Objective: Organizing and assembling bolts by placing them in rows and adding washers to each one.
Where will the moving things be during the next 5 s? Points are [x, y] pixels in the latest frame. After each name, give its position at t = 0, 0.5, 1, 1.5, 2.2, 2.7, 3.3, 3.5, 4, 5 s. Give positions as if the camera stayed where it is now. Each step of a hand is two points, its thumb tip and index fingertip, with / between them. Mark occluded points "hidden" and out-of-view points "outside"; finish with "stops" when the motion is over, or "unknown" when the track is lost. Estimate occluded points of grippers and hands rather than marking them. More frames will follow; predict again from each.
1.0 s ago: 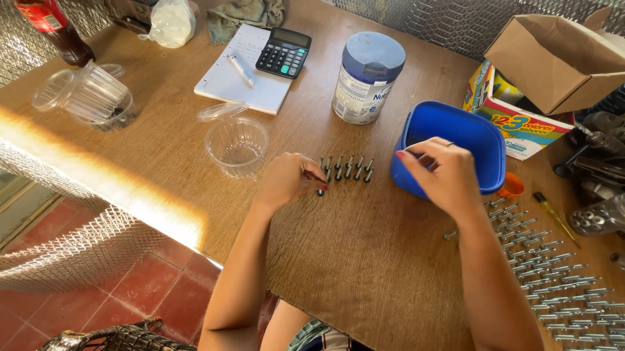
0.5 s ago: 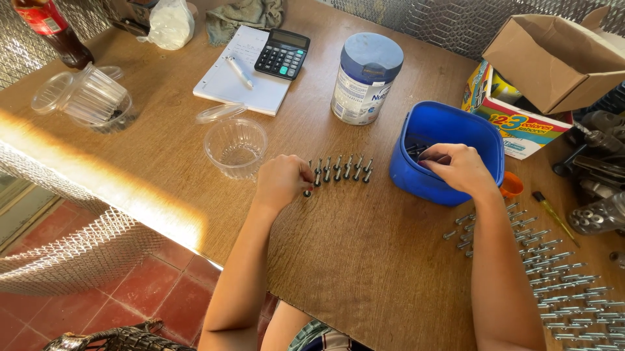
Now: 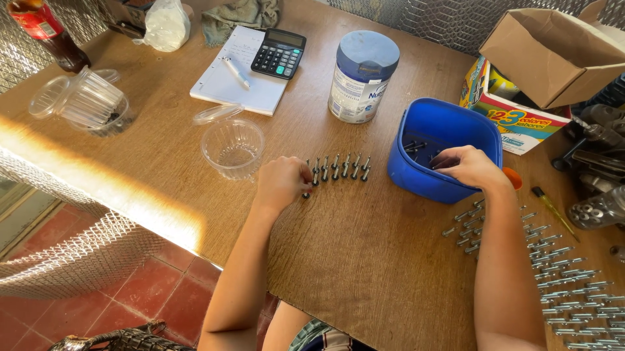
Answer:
silver metal bolt: hidden hidden [435, 161] [387, 165] [350, 196] [323, 192] stops
left hand: [314, 189]/[312, 181] [327, 166]/[319, 157] [330, 170]/[326, 161] [349, 180]/[353, 169] [348, 183]/[353, 175] [327, 183]/[331, 179] [323, 184]/[325, 180] [322, 183]/[324, 178] [327, 169]/[324, 165] [331, 176]/[328, 171]
right hand: [433, 173]/[429, 164] [435, 183]/[425, 176] [435, 156]/[432, 150] [392, 166]/[390, 156] [353, 196]/[359, 181] [409, 158]/[410, 139] [434, 166]/[432, 151] [435, 163]/[432, 155] [433, 183]/[428, 172] [437, 186]/[433, 182]

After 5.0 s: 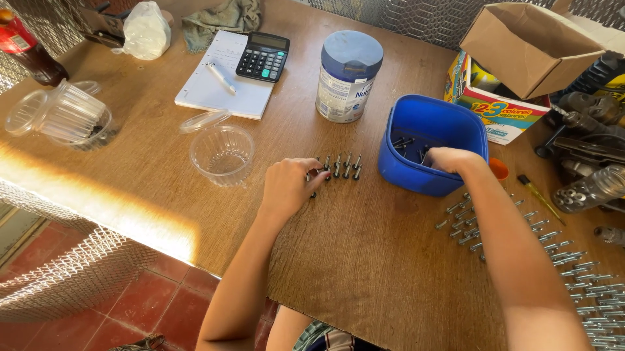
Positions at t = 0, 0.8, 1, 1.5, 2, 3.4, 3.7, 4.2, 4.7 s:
silver metal bolt: hidden [394, 170] [371, 185] [355, 190] [327, 189] [325, 191] hidden hidden hidden
silver metal bolt: hidden hidden hidden hidden hidden hidden hidden [429, 143] [383, 181]
left hand: [323, 176]/[320, 171] [354, 191]/[358, 178] [356, 189]/[360, 176] [350, 182]/[355, 180] [330, 184]/[329, 183] [336, 177]/[328, 174] [340, 178]/[333, 175] [347, 175]/[341, 173] [381, 181]/[384, 167]
right hand: [427, 179]/[423, 175] [400, 179]/[396, 172] [377, 196]/[374, 190] [374, 192]/[369, 186] [424, 158]/[421, 150] [437, 172]/[429, 167] [441, 172]/[434, 164] [438, 143]/[443, 133] [385, 170]/[386, 162]

